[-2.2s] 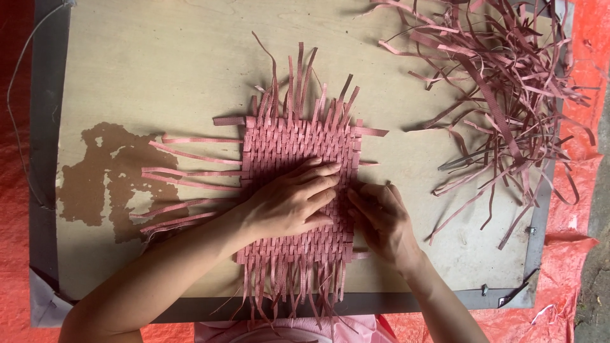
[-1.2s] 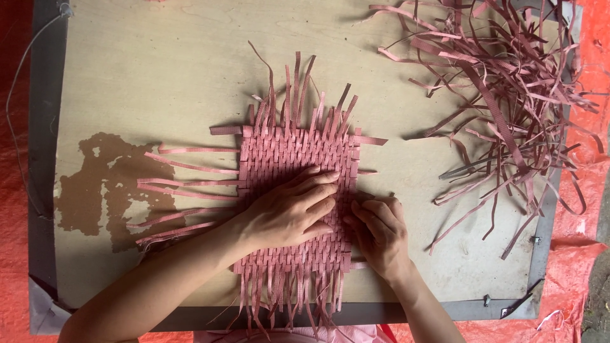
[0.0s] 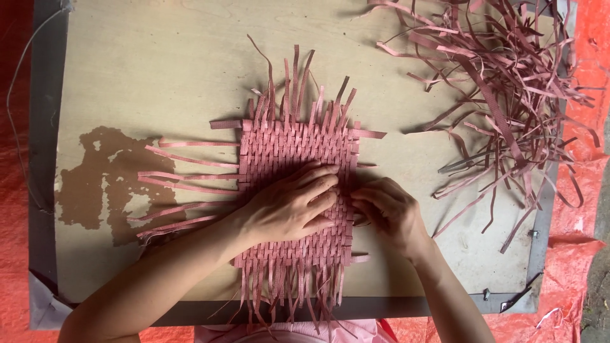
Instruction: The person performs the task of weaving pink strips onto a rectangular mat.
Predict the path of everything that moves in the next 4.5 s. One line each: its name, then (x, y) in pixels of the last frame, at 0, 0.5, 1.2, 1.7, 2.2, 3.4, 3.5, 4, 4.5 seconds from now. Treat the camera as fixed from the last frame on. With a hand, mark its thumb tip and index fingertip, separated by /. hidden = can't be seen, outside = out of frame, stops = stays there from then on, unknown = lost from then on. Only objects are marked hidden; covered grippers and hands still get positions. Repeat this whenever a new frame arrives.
pink weaving strip: (351, 196) (351, 195) (359, 172) (355, 170) (352, 170) stops
left hand: (330, 223)/(335, 199) (331, 221)/(326, 204) (348, 226)/(350, 182) (341, 222)/(345, 181) (345, 227)/(351, 175) (348, 225)/(357, 183) stops
right hand: (356, 197)/(353, 196) (352, 210)/(349, 195) (358, 168)/(361, 163) (356, 169)/(362, 165) (361, 173)/(350, 168) (356, 165)/(370, 172) (359, 170)/(366, 172) (361, 167)/(368, 171) (362, 163)/(365, 168)

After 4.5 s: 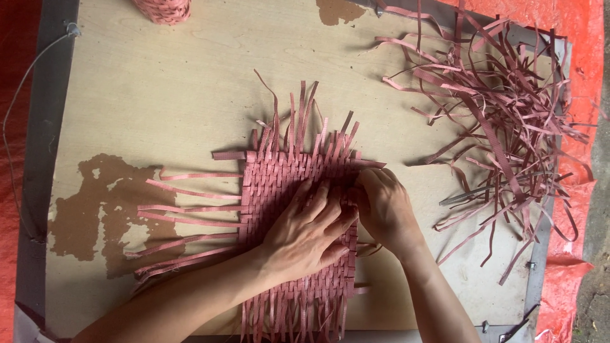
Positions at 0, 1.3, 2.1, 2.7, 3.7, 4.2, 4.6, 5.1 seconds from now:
left hand: (350, 251)/(356, 210) (344, 249)/(353, 211) (344, 246)/(347, 214) (349, 250)/(338, 196) (344, 251)/(337, 200) (344, 247)/(338, 197) (346, 246)/(339, 196) (339, 240)/(338, 194)
right hand: (362, 190)/(366, 196) (356, 194)/(361, 194) (354, 188)/(355, 188) (363, 189)/(357, 189) (358, 189)/(354, 190) (360, 195)/(362, 190) stops

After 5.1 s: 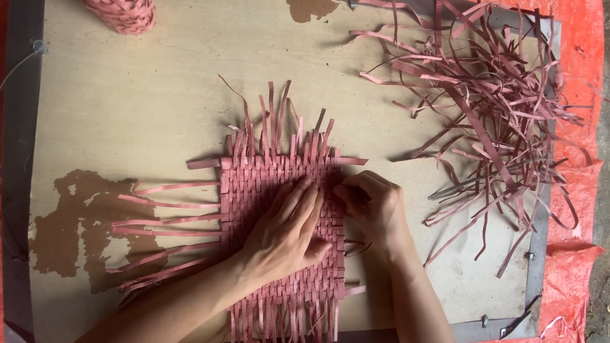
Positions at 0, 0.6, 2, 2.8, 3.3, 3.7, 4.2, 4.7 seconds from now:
pink weaving strip: (336, 189) (339, 192) (338, 176) (356, 183) (349, 182) (344, 177) stops
left hand: (325, 243)/(320, 197) (327, 243)/(321, 197) (324, 231)/(317, 190) (322, 228)/(321, 190) (328, 221)/(320, 183) (326, 222)/(319, 187) (325, 218)/(312, 182) (327, 217)/(314, 181)
right hand: (342, 188)/(344, 187) (341, 193)/(341, 191) (341, 182)/(348, 184) (358, 184)/(362, 181) (353, 184)/(352, 179) (348, 184)/(347, 177) (348, 186)/(345, 181) (354, 182)/(354, 177)

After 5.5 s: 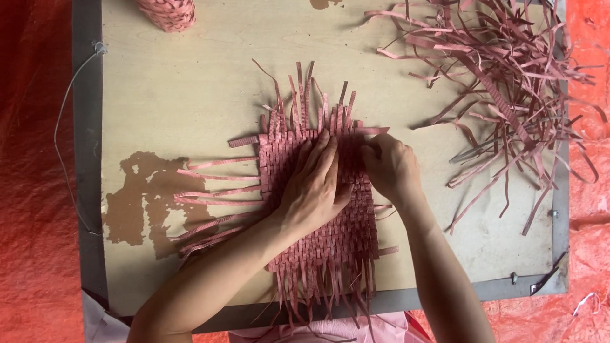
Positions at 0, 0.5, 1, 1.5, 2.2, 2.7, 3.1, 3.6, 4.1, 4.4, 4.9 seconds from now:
pink weaving strip: (363, 146) (358, 149) (356, 149) (381, 162) (361, 142) (359, 146) (356, 138) (362, 135) (354, 138) (353, 140) (362, 140)
left hand: (348, 189)/(335, 152) (343, 191)/(328, 157) (342, 192)/(327, 157) (344, 189)/(333, 148) (346, 191)/(336, 145) (345, 192)/(334, 147) (349, 189)/(335, 139) (349, 187)/(339, 139) (349, 188)/(341, 145) (348, 190)/(340, 149) (349, 194)/(333, 139)
right hand: (361, 151)/(367, 149) (360, 155)/(360, 151) (355, 152)/(349, 153) (386, 168)/(380, 159) (359, 158)/(362, 136) (354, 156)/(355, 145) (359, 141)/(365, 151) (367, 139)/(364, 139) (356, 137)/(359, 133) (359, 137)/(357, 135) (368, 143)/(367, 141)

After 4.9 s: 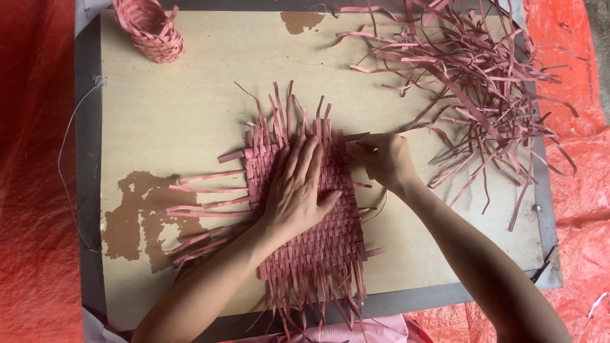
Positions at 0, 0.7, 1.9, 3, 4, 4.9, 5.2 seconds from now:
pink weaving strip: (347, 146) (364, 181) (349, 182) (342, 178) (343, 177) (343, 175) (346, 181)
left hand: (338, 195)/(320, 145) (338, 192)/(328, 152) (332, 214)/(339, 190) (333, 226)/(346, 198) (338, 221)/(351, 197) (337, 216)/(344, 200) (337, 215)/(344, 200)
right hand: (353, 148)/(352, 147) (373, 180)/(363, 165) (366, 186)/(351, 180) (342, 184)/(355, 192) (349, 177)/(350, 183) (349, 177)/(357, 183) (351, 181)/(353, 185)

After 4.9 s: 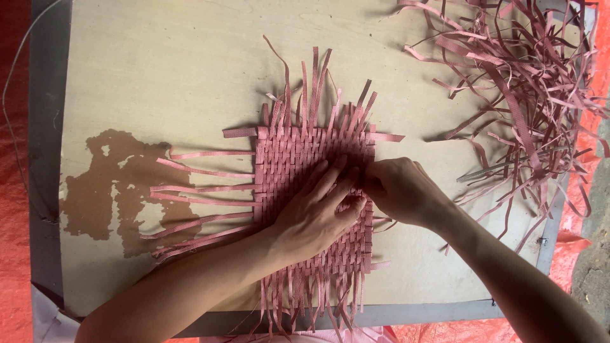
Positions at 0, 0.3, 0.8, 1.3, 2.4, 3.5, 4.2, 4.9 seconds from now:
pink weaving strip: (364, 179) (365, 184) (368, 186) (362, 183) (364, 185) (370, 184) (368, 194) (379, 195)
left hand: (348, 223)/(360, 207) (349, 222)/(360, 207) (345, 218)/(352, 199) (344, 215)/(349, 199) (346, 216)/(353, 198) (345, 218)/(348, 202) (351, 217)/(351, 196) (347, 217)/(348, 194)
right hand: (370, 182)/(378, 191) (370, 186)/(372, 190) (374, 184)/(368, 179) (367, 186)/(356, 178) (372, 188)/(363, 183) (361, 209)/(360, 200) (373, 209)/(364, 199) (372, 208)/(369, 198)

